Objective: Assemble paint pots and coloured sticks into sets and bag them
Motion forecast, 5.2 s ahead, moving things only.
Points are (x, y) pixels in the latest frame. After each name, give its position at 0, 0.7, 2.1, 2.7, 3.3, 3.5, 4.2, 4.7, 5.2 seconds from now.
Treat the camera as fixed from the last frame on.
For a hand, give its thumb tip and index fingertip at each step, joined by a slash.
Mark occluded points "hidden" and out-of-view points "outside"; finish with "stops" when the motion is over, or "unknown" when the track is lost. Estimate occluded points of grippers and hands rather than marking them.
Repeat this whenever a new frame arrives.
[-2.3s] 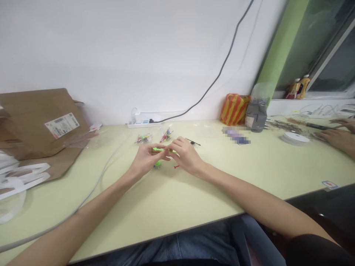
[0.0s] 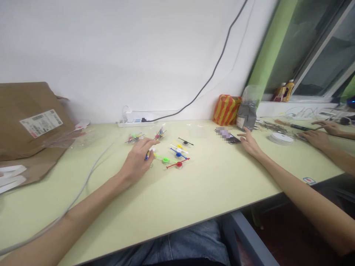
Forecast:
clear plastic bag: (192, 131) (192, 131) (192, 122) (153, 139) (154, 145) (145, 145) (158, 151) (159, 154) (157, 150)
left hand: (153, 150)/(162, 144) (150, 150)/(155, 150) (151, 150)/(155, 148) (156, 145)/(160, 131) (150, 141)/(154, 128) (145, 141)/(146, 125) (159, 154)/(166, 149) (161, 156)/(166, 155) (153, 151)/(165, 143)
right hand: (241, 138)/(243, 127) (201, 126)/(196, 128) (197, 122)/(194, 122) (167, 151)/(156, 148) (169, 155)/(161, 157) (169, 152)/(162, 152) (165, 155)/(162, 154) (166, 158)/(165, 160) (171, 151)/(163, 151)

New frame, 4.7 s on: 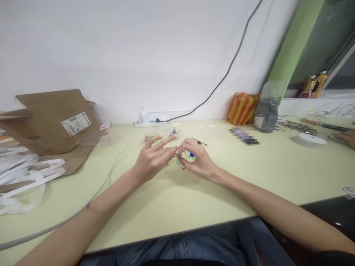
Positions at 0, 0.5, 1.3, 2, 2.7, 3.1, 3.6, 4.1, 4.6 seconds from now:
black stick with black paint pot: (199, 143) (199, 143) (199, 143) (199, 143) (199, 143) (199, 142) (198, 142) (185, 138) (162, 151)
clear plastic bag: (179, 151) (179, 147) (183, 157) (173, 148) stops
left hand: (176, 154)/(180, 154) (169, 149)/(180, 142) (173, 167)/(189, 144) (162, 150)/(171, 129) (165, 151)/(174, 131) (165, 151)/(174, 131) (165, 151)/(173, 130) stops
right hand: (181, 157)/(180, 158) (186, 150)/(179, 150) (176, 175)/(166, 168) (189, 144)/(190, 146) (189, 148)/(190, 149) (201, 133)/(202, 133) (202, 143)/(204, 144) (193, 138)/(189, 141) (201, 133)/(194, 133)

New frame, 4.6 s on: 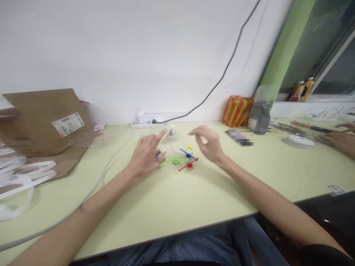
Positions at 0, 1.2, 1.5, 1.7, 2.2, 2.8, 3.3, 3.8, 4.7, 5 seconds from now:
black stick with black paint pot: (159, 153) hidden hidden hidden hidden (157, 152) (160, 151) (163, 154) (169, 161) (172, 172)
yellow stick with yellow paint pot: (190, 148) (190, 148) (190, 148) (189, 147) (188, 132) hidden (155, 157) (155, 158) (153, 160) (156, 170)
white stick with white paint pot: (189, 151) (189, 151) (189, 151) (189, 151) (189, 151) (189, 151) (189, 151) (189, 151) (198, 129) (183, 146)
clear plastic bag: (169, 148) (168, 148) (168, 148) (169, 148) (169, 147) (167, 147) (167, 145) (168, 148) (170, 152) (172, 163)
right hand: (198, 134)/(190, 134) (218, 136)/(216, 137) (189, 146)/(195, 150) (188, 147)/(193, 150) (191, 136)/(191, 139) (187, 135)/(183, 139) (170, 152)/(169, 155) (189, 148)/(193, 149) (202, 128)/(196, 129) (200, 134)/(189, 138)

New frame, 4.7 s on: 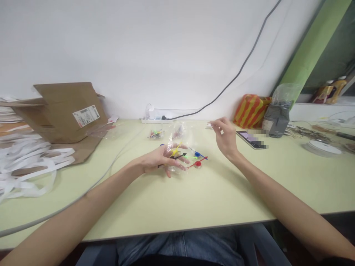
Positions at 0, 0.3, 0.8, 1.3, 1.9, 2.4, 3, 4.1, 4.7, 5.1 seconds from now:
black stick with black paint pot: (178, 157) (181, 168) (173, 178) (176, 148) (178, 168) (179, 173) (175, 166) (182, 171) (183, 174) (180, 175)
yellow stick with yellow paint pot: (175, 152) (177, 163) (179, 170) hidden hidden hidden hidden hidden hidden hidden
white stick with white paint pot: (210, 126) (193, 143) (184, 159) (175, 138) (182, 158) (184, 162) (180, 154) (183, 159) (182, 163) (182, 165)
blue stick with blue paint pot: (197, 154) (197, 154) (197, 154) (197, 154) (208, 128) (193, 137) (181, 149) (181, 156) (181, 158) (179, 160)
green stick with green paint pot: (186, 157) (186, 157) (186, 157) (186, 157) (186, 157) (186, 157) hidden (198, 133) (182, 151) (178, 156)
clear plastic bag: (179, 148) (181, 160) (177, 171) (173, 135) (183, 161) (184, 164) (182, 156) (185, 157) (183, 162) (183, 163)
left hand: (182, 164)/(188, 148) (180, 174)/(192, 158) (182, 176)/(195, 161) (182, 155)/(184, 136) (185, 165)/(188, 150) (185, 174)/(190, 149) (184, 163)/(188, 145) (186, 170)/(189, 153) (186, 173)/(190, 159) (186, 173)/(190, 159)
right hand: (214, 126)/(207, 126) (211, 132)/(200, 135) (191, 149)/(191, 148) (195, 147)/(196, 151) (211, 127)/(213, 132) (198, 135)/(198, 137) (194, 149)/(194, 151) (207, 128)/(204, 130) (189, 147)/(194, 146) (190, 147)/(186, 149)

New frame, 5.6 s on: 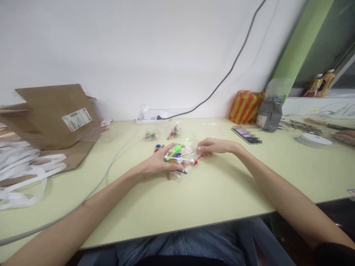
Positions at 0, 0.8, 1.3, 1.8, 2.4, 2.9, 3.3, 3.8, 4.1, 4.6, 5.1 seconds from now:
black stick with black paint pot: (179, 171) (180, 168) (179, 170) (179, 170) (180, 172) (182, 168) (180, 174) (178, 173) (185, 174) (186, 177) (189, 179)
yellow stick with yellow paint pot: hidden hidden hidden hidden hidden hidden hidden (174, 173) (179, 175) (181, 176) (184, 176)
white stick with white paint pot: (180, 160) (177, 158) (178, 161) (179, 161) (181, 161) (183, 161) (182, 166) (181, 165) (184, 165) (186, 168) (189, 168)
blue stick with blue paint pot: (178, 155) (175, 155) (175, 156) (177, 157) (178, 158) (179, 158) (177, 163) (176, 162) (179, 163) (181, 166) (183, 167)
green stick with green paint pot: (177, 149) (171, 150) (171, 152) (173, 151) (174, 152) (173, 156) (172, 162) (170, 159) (174, 160) (175, 163) (177, 164)
red stick with red paint pot: (196, 161) (206, 120) (193, 134) (191, 147) (189, 156) (188, 154) (186, 159) (183, 157) (186, 157) (188, 159) (190, 161)
clear plastic bag: (182, 157) (181, 152) (179, 155) (181, 156) (181, 156) (183, 157) (180, 160) (178, 160) (183, 162) (184, 164) (186, 167)
left hand: (184, 168)/(184, 147) (183, 166)/(185, 150) (183, 168)/(186, 151) (183, 167)/(186, 153) (184, 165)/(186, 153) (184, 163)/(187, 148) (183, 153)/(187, 150) (174, 143)/(180, 143) (172, 140)/(174, 139) (173, 145)/(169, 150) (177, 149)/(176, 142)
right hand: (197, 151)/(203, 156) (216, 115)/(215, 121) (205, 125)/(202, 131) (195, 134)/(195, 139) (192, 142)/(190, 151) (191, 139)/(190, 141) (188, 144)/(182, 135) (186, 140)/(186, 145) (187, 138)/(184, 140) (194, 136)/(191, 146) (183, 145)/(184, 150)

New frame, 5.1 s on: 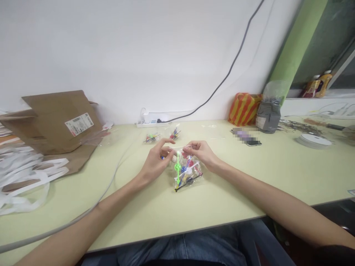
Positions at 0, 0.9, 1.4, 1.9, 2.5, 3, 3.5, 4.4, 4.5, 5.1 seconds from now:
green stick with green paint pot: (177, 167) (187, 133) stops
clear plastic bag: (186, 169) (192, 134) stops
clear plastic bag: hidden (204, 126) (212, 139) (214, 145) stops
left hand: (177, 152)/(176, 145) (175, 162)/(184, 164) (176, 166)/(183, 171) (150, 146)/(153, 148) (151, 150)/(157, 148) (149, 148)/(155, 146) (154, 150)/(160, 145) (158, 147)/(163, 140) (158, 148)/(163, 138) (161, 149)/(169, 147)
right hand: (183, 148)/(184, 152) (196, 121)/(196, 119) (208, 142)/(207, 138) (199, 149)/(195, 141) (193, 159)/(183, 154) (190, 157)/(179, 152) (172, 159)/(164, 154) (167, 157)/(164, 156) (167, 157)/(164, 157) (170, 153)/(168, 156)

